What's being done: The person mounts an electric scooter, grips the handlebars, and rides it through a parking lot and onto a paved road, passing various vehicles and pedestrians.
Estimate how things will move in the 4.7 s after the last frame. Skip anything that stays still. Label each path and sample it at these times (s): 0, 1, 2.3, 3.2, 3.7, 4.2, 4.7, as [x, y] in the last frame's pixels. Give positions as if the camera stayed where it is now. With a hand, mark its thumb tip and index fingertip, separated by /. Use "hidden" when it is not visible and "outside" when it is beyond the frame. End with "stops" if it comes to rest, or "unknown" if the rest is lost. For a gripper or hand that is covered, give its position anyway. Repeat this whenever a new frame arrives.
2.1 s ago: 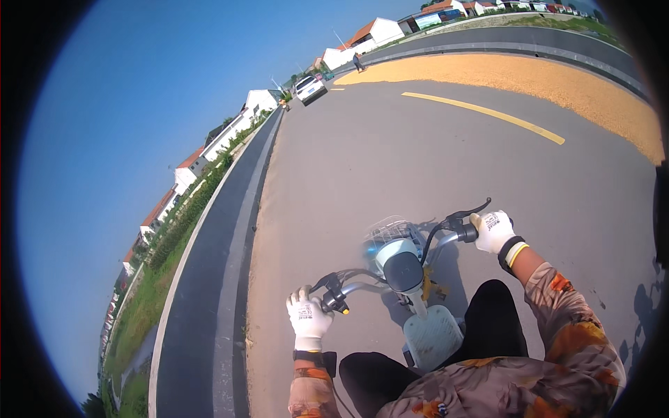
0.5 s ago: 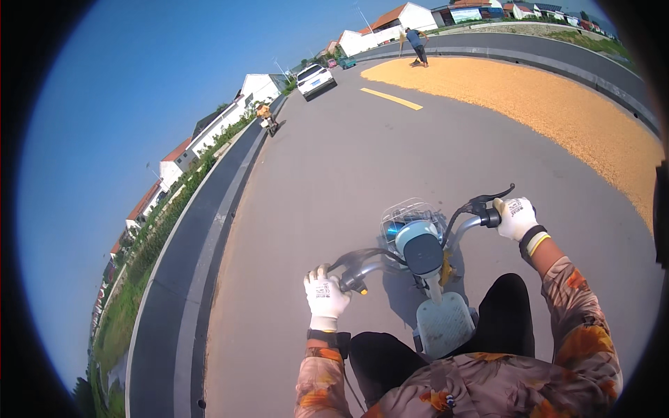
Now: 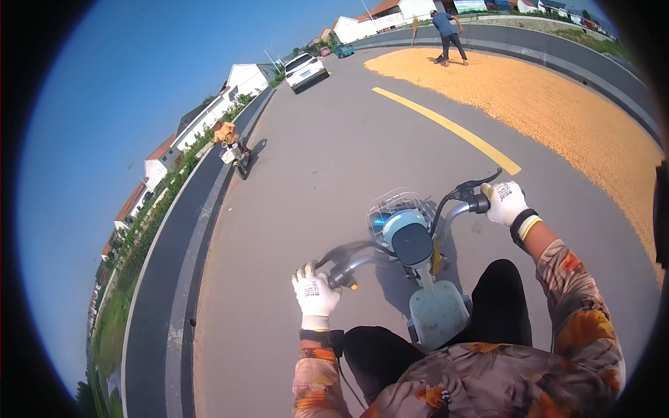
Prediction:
light blue electric scooter: [414, 251] [406, 247] [244, 66] [213, 90] [218, 92] [227, 89] [258, 110]
left hand: [333, 283]/[327, 277] [331, 278]/[322, 272] [203, 97]/[203, 98] [185, 119]/[187, 119] [190, 123]/[191, 123] [198, 118]/[199, 119] [237, 131]/[236, 131]
right hand: [492, 204]/[488, 195] [471, 197]/[462, 186] [298, 32]/[302, 34] [260, 47]/[263, 44] [257, 53]/[262, 52] [266, 53]/[269, 53] [282, 87]/[284, 87]

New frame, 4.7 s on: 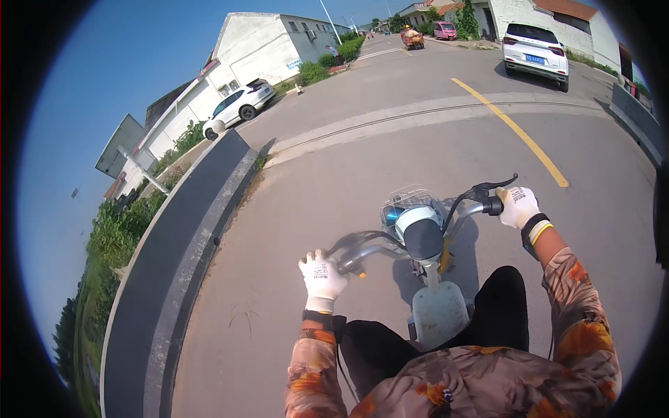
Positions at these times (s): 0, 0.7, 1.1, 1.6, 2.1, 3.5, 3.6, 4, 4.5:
light blue electric scooter: [424, 246] [380, 200] [346, 194] [310, 198] [280, 196] [230, 220] [232, 220] [231, 215] [235, 205]
left hand: [344, 271]/[337, 262] [327, 251]/[319, 248] [311, 246]/[303, 245] [280, 241]/[274, 241] [253, 237]/[248, 237] [214, 253]/[210, 254] [215, 253]/[212, 255] [214, 250]/[211, 250] [218, 239]/[214, 241]
right hand: [507, 209]/[503, 200] [428, 149]/[422, 143] [376, 144]/[372, 141] [336, 154]/[334, 152] [302, 157]/[299, 156] [245, 187]/[244, 186] [247, 187]/[246, 187] [247, 183]/[246, 183] [250, 174]/[249, 174]

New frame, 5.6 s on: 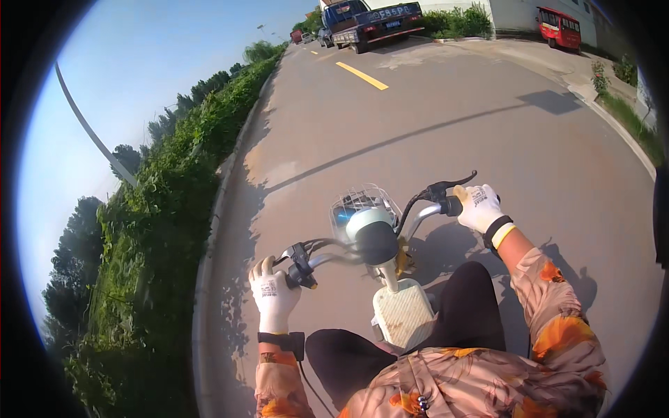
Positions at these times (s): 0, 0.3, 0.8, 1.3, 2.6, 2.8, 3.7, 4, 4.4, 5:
light blue electric scooter: [379, 250] [387, 240] [400, 237] [400, 233] [383, 245] [389, 232] [396, 231] [394, 234] [393, 241] [395, 233]
left hand: [291, 281]/[284, 276] [298, 273]/[291, 265] [314, 272]/[306, 261] [308, 267]/[300, 263] [294, 276]/[286, 267] [301, 266]/[294, 255] [306, 265]/[297, 260] [303, 269]/[295, 264] [303, 271]/[295, 266] [304, 270]/[296, 259]
right hand: [465, 208]/[461, 199] [469, 202]/[465, 193] [476, 198]/[473, 193] [477, 193]/[474, 186] [468, 203]/[464, 194] [470, 195]/[466, 187] stops

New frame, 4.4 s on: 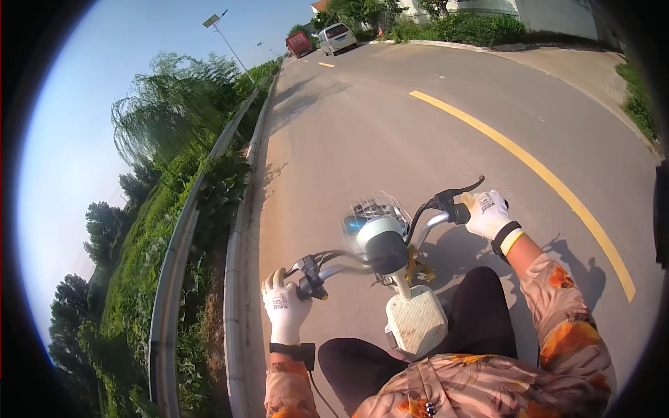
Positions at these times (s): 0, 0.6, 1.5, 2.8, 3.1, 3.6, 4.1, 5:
light blue electric scooter: [389, 259] [390, 251] [391, 250] [392, 253] [391, 250] [394, 252] [388, 253] [439, 214]
left hand: [302, 291]/[294, 286] [303, 290]/[294, 280] [307, 288]/[295, 280] [305, 290]/[296, 285] [300, 285]/[291, 281] [305, 288]/[297, 284] [299, 290]/[291, 285] [358, 256]/[348, 250]
right hand: [472, 211]/[469, 203] [472, 206]/[470, 199] [474, 204]/[470, 196] [475, 208]/[471, 199] [476, 204]/[472, 195] [477, 205]/[473, 196] [474, 206]/[470, 199] [501, 175]/[496, 171]

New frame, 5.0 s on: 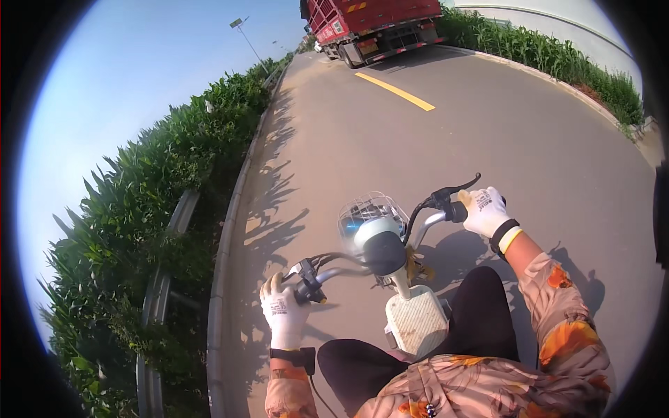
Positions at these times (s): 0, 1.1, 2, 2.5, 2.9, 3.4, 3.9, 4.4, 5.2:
light blue electric scooter: [387, 259] [324, 297] [325, 300] [318, 301] [311, 306] [314, 315] [320, 295] [320, 303] [320, 306]
left hand: [302, 297]/[292, 290] [257, 320]/[249, 310] [254, 323]/[247, 317] [248, 322]/[241, 316] [243, 324]/[236, 318] [245, 331]/[239, 326] [249, 318]/[242, 312] [251, 322]/[244, 317] [248, 327]/[240, 318]
right hand: [470, 211]/[467, 204] [412, 254]/[416, 244] [417, 257]/[414, 245] [414, 254]/[413, 243] [408, 262]/[411, 252] [409, 275]/[410, 262] [416, 254]/[414, 241] [413, 258]/[413, 245] [417, 263]/[416, 252]

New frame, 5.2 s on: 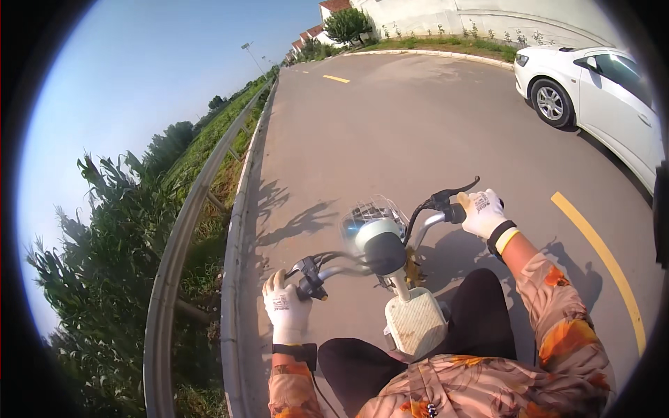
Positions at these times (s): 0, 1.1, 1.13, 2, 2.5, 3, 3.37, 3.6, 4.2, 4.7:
light blue electric scooter: [388, 259] [391, 250] [391, 248] [405, 245] [391, 245] [389, 252] [382, 260] [382, 262] [391, 242] [386, 255]
left hand: [302, 294]/[294, 285] [307, 286]/[298, 281] [307, 284]/[298, 279] [318, 281]/[308, 276] [309, 284]/[299, 278] [305, 289]/[300, 281] [297, 294]/[291, 289] [297, 295]/[290, 290] [307, 282]/[301, 277] [304, 291]/[297, 285]
right hand: [470, 214]/[466, 208] [470, 209]/[468, 200] [470, 206]/[468, 199] [483, 201]/[478, 194] [470, 204]/[465, 197] [469, 207]/[466, 199] [468, 214]/[465, 207] [468, 214]/[465, 207] [470, 201]/[467, 194] [468, 211]/[464, 204]

